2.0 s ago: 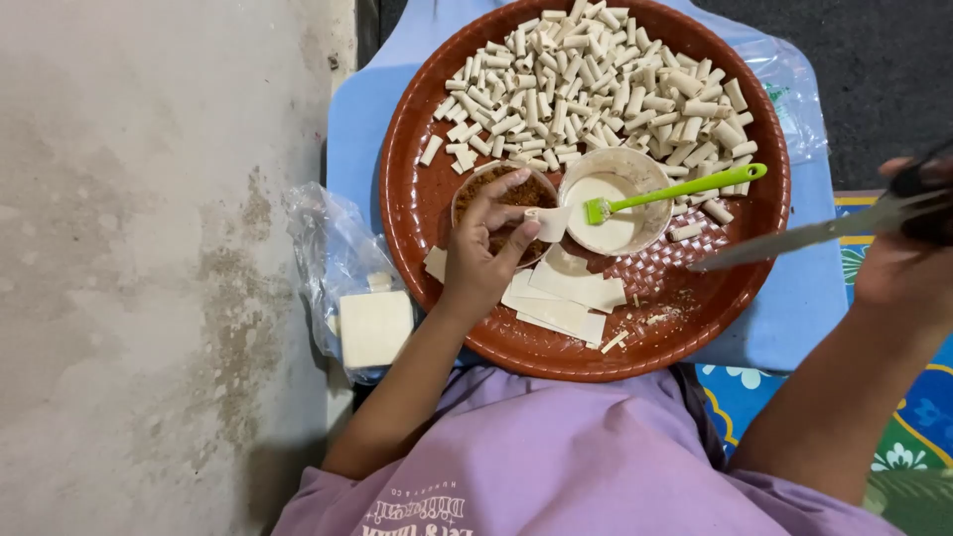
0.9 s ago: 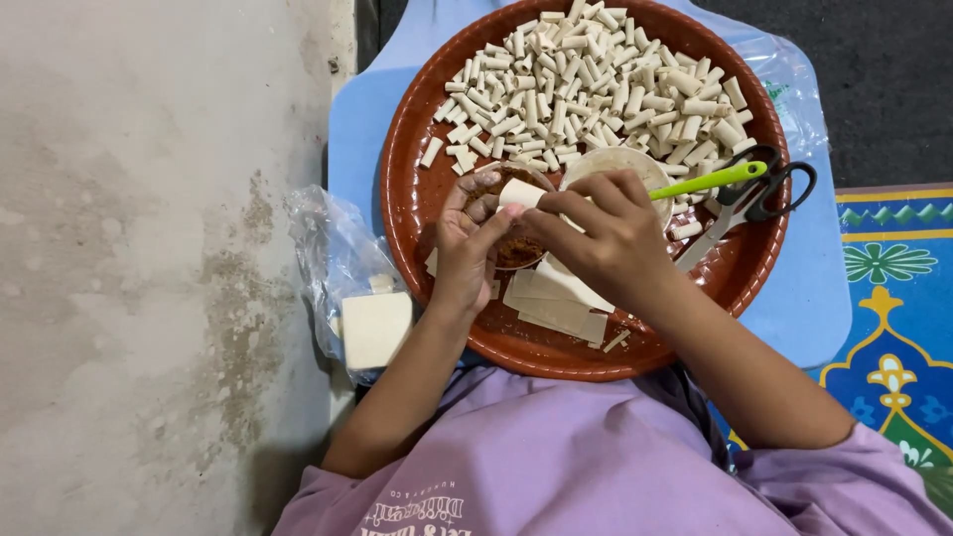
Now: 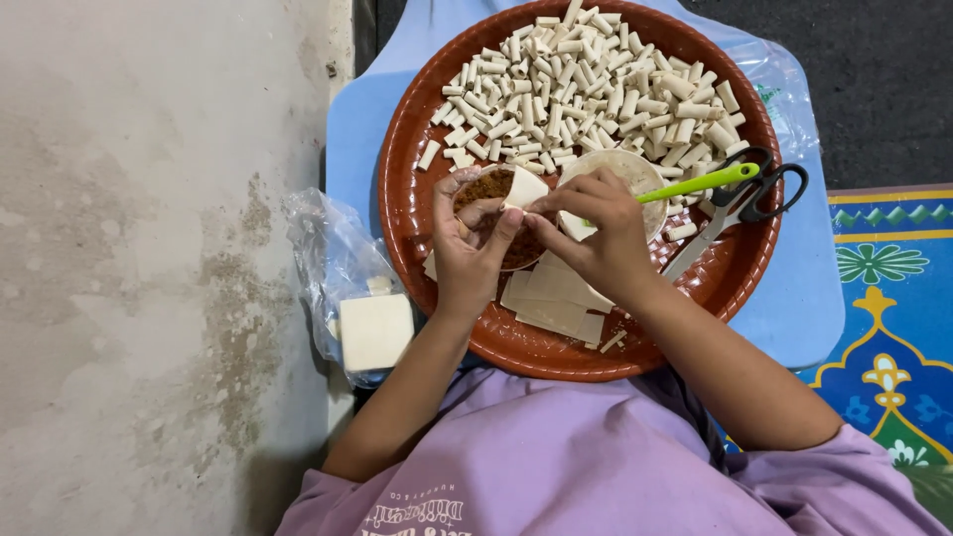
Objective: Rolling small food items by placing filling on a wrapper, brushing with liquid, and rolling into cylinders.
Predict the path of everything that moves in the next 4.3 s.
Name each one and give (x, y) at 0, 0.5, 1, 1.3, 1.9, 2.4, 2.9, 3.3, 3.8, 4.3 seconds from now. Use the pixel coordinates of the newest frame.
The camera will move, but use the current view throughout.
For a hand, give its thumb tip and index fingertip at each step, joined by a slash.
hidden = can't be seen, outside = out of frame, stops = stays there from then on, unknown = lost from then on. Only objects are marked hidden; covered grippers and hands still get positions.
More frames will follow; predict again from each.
green pastry brush: (672, 191) (672, 191) (672, 191) (672, 191) (632, 188) (661, 185) (665, 181) (673, 182) (677, 184) (695, 181)
small pale pastry wrapper: (526, 191) (531, 210) (536, 214) (515, 199) (527, 206) (543, 210) (543, 213) (544, 213) stops
left hand: (513, 209)/(471, 173) (517, 209)/(454, 170) (523, 212)/(464, 165) (508, 208)/(465, 169) (516, 213)/(476, 175) (531, 207)/(500, 167) (534, 218)/(505, 165) stops
right hand: (530, 216)/(536, 212) (515, 238)/(514, 185) (519, 237)/(523, 172) (733, 160)/(842, 153) (652, 169)/(633, 175) (743, 157)/(723, 158) (744, 161)/(727, 160) (754, 163)/(738, 160) (757, 168)/(740, 164) (772, 169)/(755, 163)

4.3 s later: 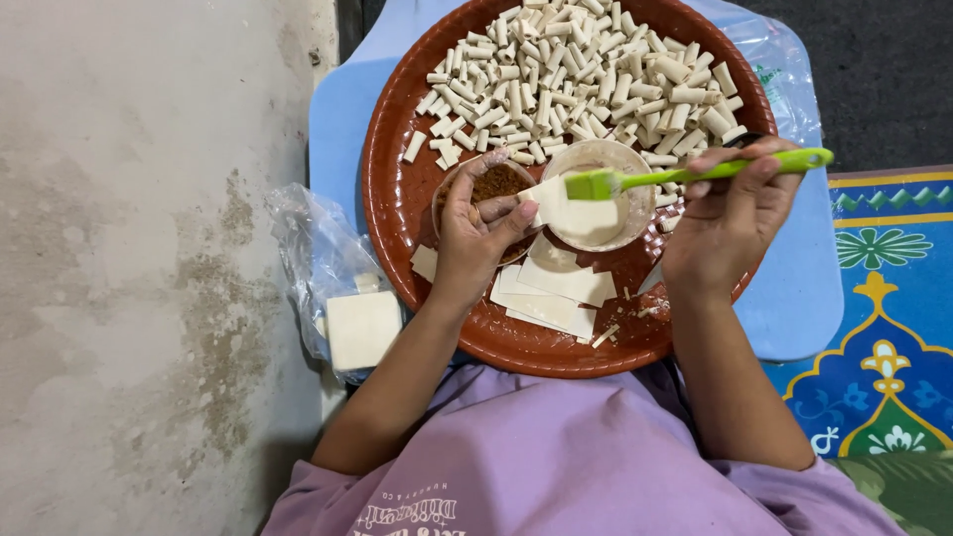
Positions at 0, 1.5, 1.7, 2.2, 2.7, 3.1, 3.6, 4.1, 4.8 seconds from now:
green pastry brush: (694, 173) (695, 178) (721, 180) (695, 204) (692, 207) (696, 194) (673, 177) stops
left hand: (530, 210)/(497, 156) (529, 207)/(503, 154) (531, 208)/(504, 154) (539, 209)/(515, 161) (555, 219)/(536, 173) (551, 222)/(534, 173) (540, 217)/(514, 171) (538, 216)/(512, 171) (546, 208)/(515, 173)
right hand: (775, 160)/(758, 153) (776, 164)/(759, 155) (802, 179)/(784, 168) (768, 196)/(753, 188) (753, 209)/(738, 196) (753, 192)/(736, 178) (694, 157)/(777, 107) (688, 145)/(689, 150) (562, 217)/(573, 215)

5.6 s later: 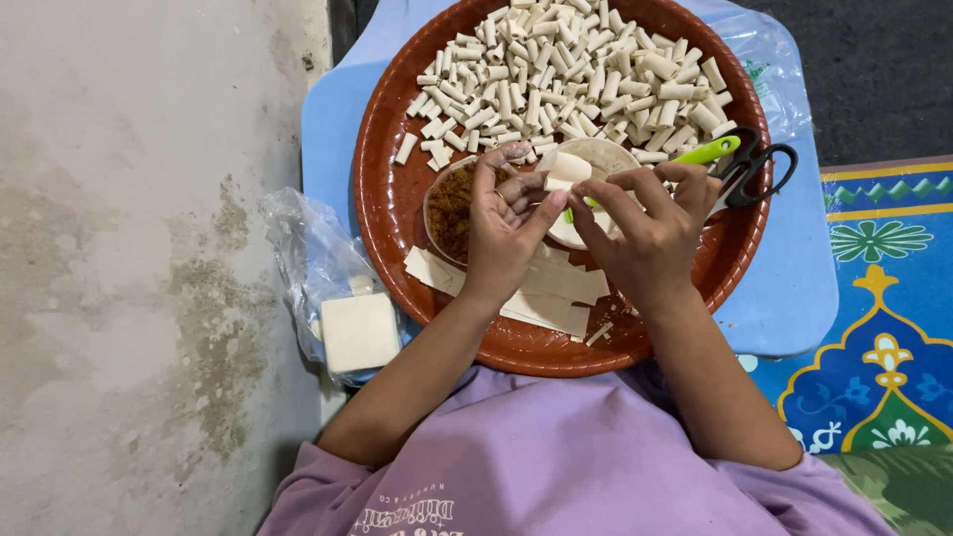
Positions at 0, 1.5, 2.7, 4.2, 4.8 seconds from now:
right hand: (578, 187)/(583, 187) (576, 201)/(623, 139) (581, 202)/(633, 134) (593, 214)/(565, 168) (582, 219)/(556, 168)

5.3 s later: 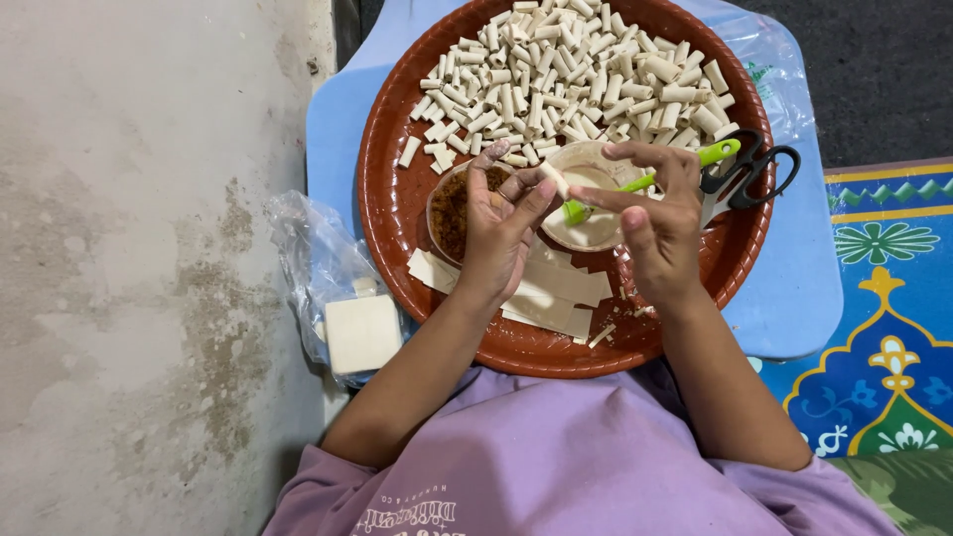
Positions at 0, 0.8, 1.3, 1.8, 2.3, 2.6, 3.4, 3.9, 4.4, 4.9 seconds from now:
small pale pastry wrapper: (555, 180) (554, 183) (572, 155) hidden hidden hidden hidden hidden hidden hidden
small pale pastry wrapper: hidden hidden hidden hidden (538, 257) (539, 256) (511, 178) (505, 180) (537, 204) (536, 206)
left hand: (543, 187)/(502, 152) (539, 186)/(504, 153) (567, 155)/(527, 112) (565, 230)/(553, 207) (534, 290)/(549, 286) (534, 284)/(547, 289) (500, 196)/(516, 183) (498, 186)/(513, 172) (527, 211)/(530, 182) (524, 218)/(532, 187)
right hand: (630, 211)/(574, 193) (654, 207)/(578, 203) (703, 187)/(656, 149) (685, 173)/(676, 146) (669, 170)/(678, 148) (666, 167)/(680, 145) (583, 209)/(518, 172) (531, 227)/(520, 195) (580, 204)/(531, 160) (562, 175)/(528, 155)

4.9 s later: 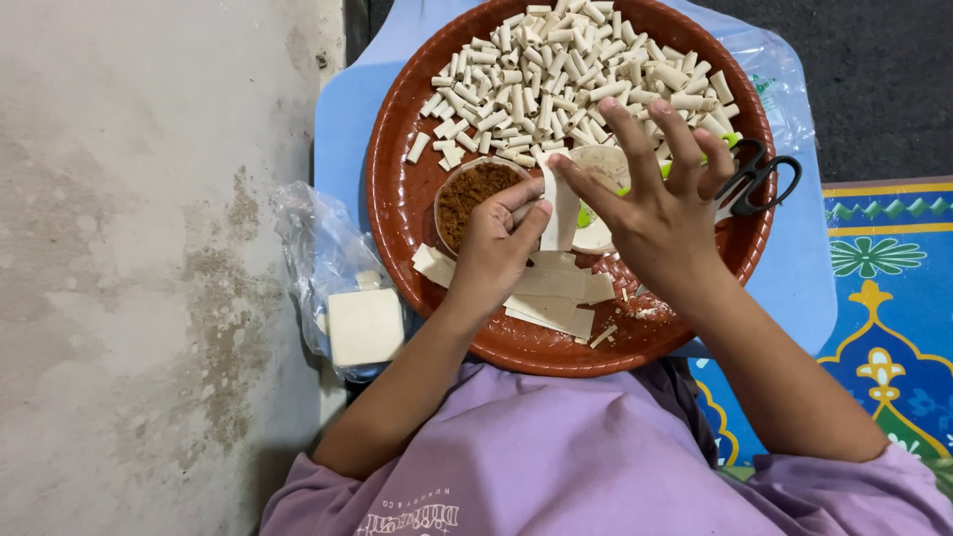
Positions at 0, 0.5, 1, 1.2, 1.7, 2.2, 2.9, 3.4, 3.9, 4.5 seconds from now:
small pale pastry wrapper: (558, 201) (553, 201) (496, 183) (479, 186) (451, 185) (447, 184) (447, 184) (445, 175) (458, 157) (496, 168)
left hand: (546, 212)/(553, 183) (541, 211)/(545, 178) (486, 189)/(491, 172) (464, 185)/(470, 178) (431, 184)/(442, 188) (427, 188)/(438, 189) (427, 191)/(435, 186) (431, 191)/(426, 179) (447, 168)/(438, 159) (486, 177)/(473, 160)
right hand: (586, 171)/(554, 149) (618, 149)/(555, 127) (656, 131)/(619, 91) (625, 140)/(593, 113) (510, 217)/(523, 207) (511, 212)/(519, 214) (507, 199)/(510, 208) (518, 209)/(527, 201) (540, 187)/(542, 178) (523, 189)/(524, 178)

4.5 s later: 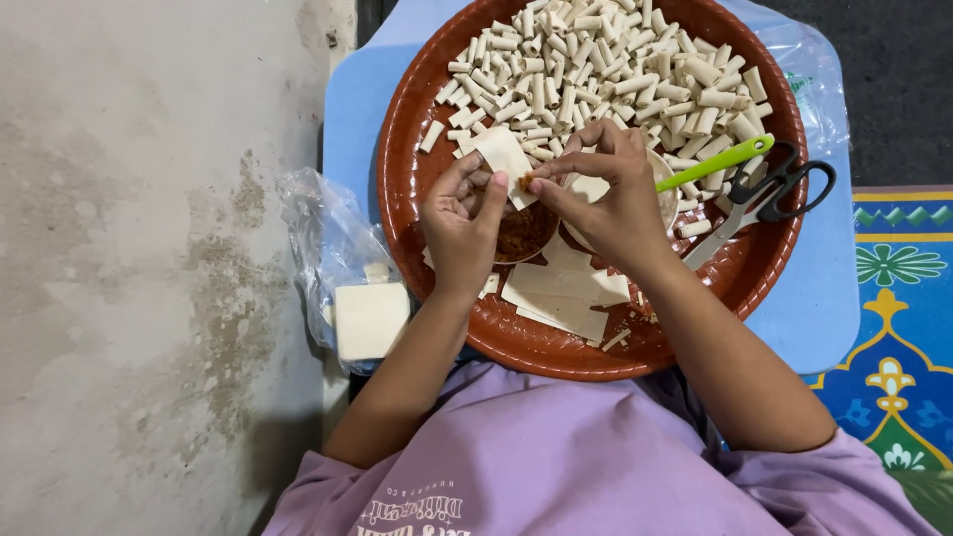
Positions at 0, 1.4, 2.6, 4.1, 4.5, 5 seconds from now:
small pale pastry wrapper: (508, 165) (512, 171) (457, 156) (512, 171) stops
left hand: (498, 173)/(484, 156) (502, 178)/(486, 157) (450, 162)/(428, 147) (502, 186)/(491, 162) stops

